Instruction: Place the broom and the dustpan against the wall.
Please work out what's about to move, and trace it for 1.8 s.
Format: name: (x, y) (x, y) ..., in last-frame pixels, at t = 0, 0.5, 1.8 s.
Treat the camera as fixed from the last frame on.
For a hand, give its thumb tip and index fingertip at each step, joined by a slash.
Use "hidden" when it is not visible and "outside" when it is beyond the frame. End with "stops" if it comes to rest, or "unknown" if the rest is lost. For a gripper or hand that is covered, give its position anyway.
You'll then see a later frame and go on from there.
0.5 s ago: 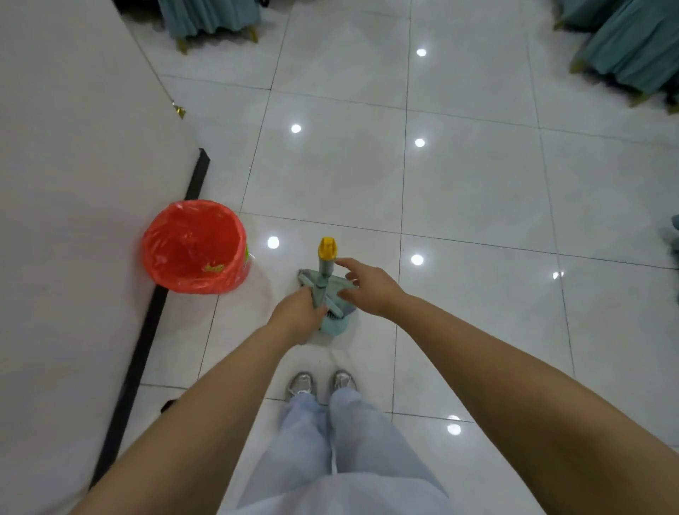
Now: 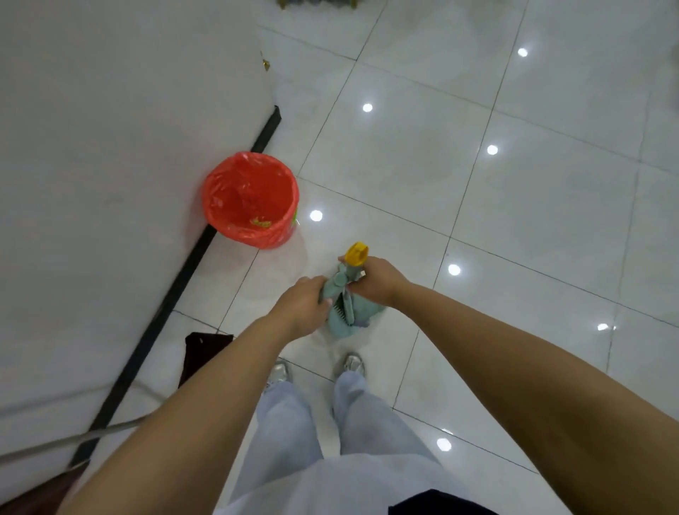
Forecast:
green broom and dustpan set with yellow handle tip: (348, 294) (248, 304) (41, 285)
left hand: (329, 297)/(326, 294) (223, 304)/(232, 297) (3, 269)/(11, 252)
right hand: (348, 284)/(344, 269) (251, 292)/(256, 281) (33, 271)/(43, 255)

